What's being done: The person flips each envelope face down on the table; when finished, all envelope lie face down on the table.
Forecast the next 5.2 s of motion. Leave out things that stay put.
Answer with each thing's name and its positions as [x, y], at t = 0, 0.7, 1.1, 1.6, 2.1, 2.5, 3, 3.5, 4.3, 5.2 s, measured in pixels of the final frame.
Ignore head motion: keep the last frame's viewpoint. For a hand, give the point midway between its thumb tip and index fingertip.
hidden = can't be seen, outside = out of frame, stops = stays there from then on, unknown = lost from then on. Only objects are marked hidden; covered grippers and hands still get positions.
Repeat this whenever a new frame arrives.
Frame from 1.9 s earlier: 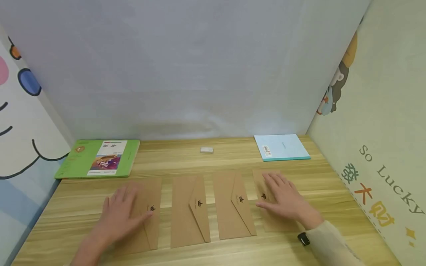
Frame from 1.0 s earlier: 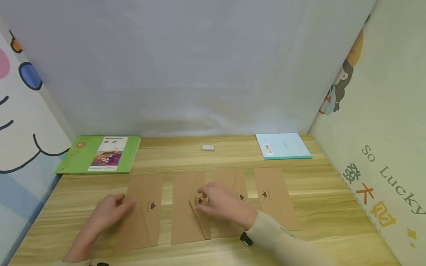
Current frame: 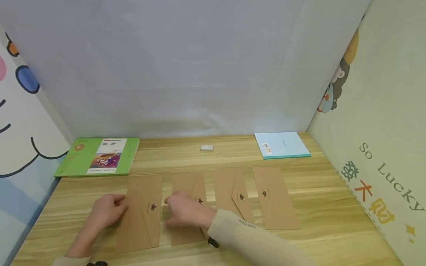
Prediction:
right hand: [166, 211] [168, 220] [167, 221] [164, 220] [165, 221] [162, 220] [158, 217] [160, 219] [160, 223] [159, 222]

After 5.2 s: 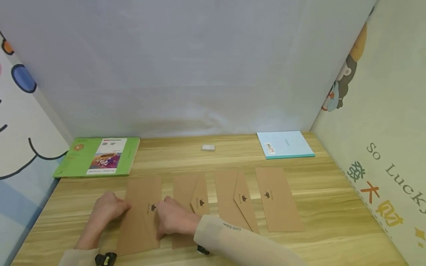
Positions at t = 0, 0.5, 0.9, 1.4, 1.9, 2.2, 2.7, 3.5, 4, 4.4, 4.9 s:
left hand: [128, 205] [130, 200] [128, 197] [129, 193] [133, 189] [134, 188] [138, 186] [144, 189] [147, 191] [145, 194] [143, 196]
right hand: [160, 225] [160, 224] [158, 223] [147, 210] [143, 205] [140, 204] [139, 203] [139, 199] stops

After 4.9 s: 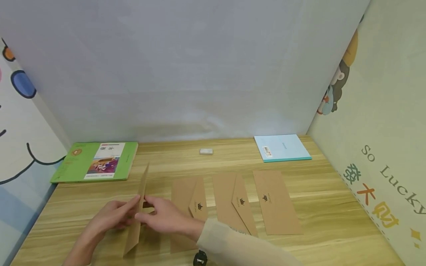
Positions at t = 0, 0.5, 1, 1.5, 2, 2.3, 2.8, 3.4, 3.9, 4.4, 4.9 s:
brown paper envelope: [139, 211] [138, 213] [138, 216] stops
left hand: [141, 200] [135, 204] [130, 209] [129, 209] [129, 210] [129, 210] [129, 210] [144, 202] [160, 203] [167, 202] [171, 201]
right hand: [138, 201] [147, 198] [152, 213] [154, 218] [154, 221] [155, 222] [155, 223] [157, 210] [172, 205] [192, 212] [195, 211]

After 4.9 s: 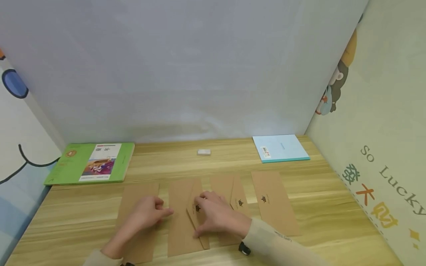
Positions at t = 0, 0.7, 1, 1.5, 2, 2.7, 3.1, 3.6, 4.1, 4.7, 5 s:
left hand: [169, 203] [169, 205] [171, 204] [173, 202] [172, 201] [169, 192] [169, 185] [168, 184] [169, 181] stops
right hand: [193, 213] [197, 218] [199, 220] [200, 221] [200, 221] [200, 221] [200, 221] [200, 221] [200, 221] [199, 219] [198, 217]

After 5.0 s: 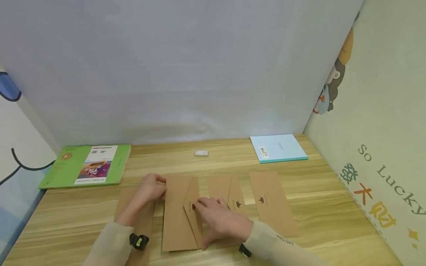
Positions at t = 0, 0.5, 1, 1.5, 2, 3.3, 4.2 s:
brown paper envelope: [182, 212] [186, 214] [186, 214] [189, 212] [189, 212] [191, 212] [183, 212]
left hand: [166, 182] [171, 188] [173, 190] [179, 193] [184, 192] [188, 196] [175, 198]
right hand: [195, 219] [192, 214] [187, 207] [182, 199] [180, 197] [183, 197] [194, 188]

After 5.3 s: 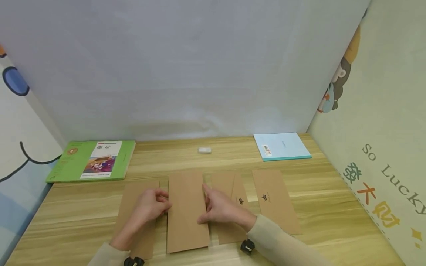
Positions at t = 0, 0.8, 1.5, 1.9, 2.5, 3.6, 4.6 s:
left hand: [170, 198] [173, 199] [173, 197] [195, 195] [211, 196] [214, 198] [214, 184]
right hand: [199, 197] [198, 199] [197, 205] [206, 200] [231, 204] [240, 210] [240, 211]

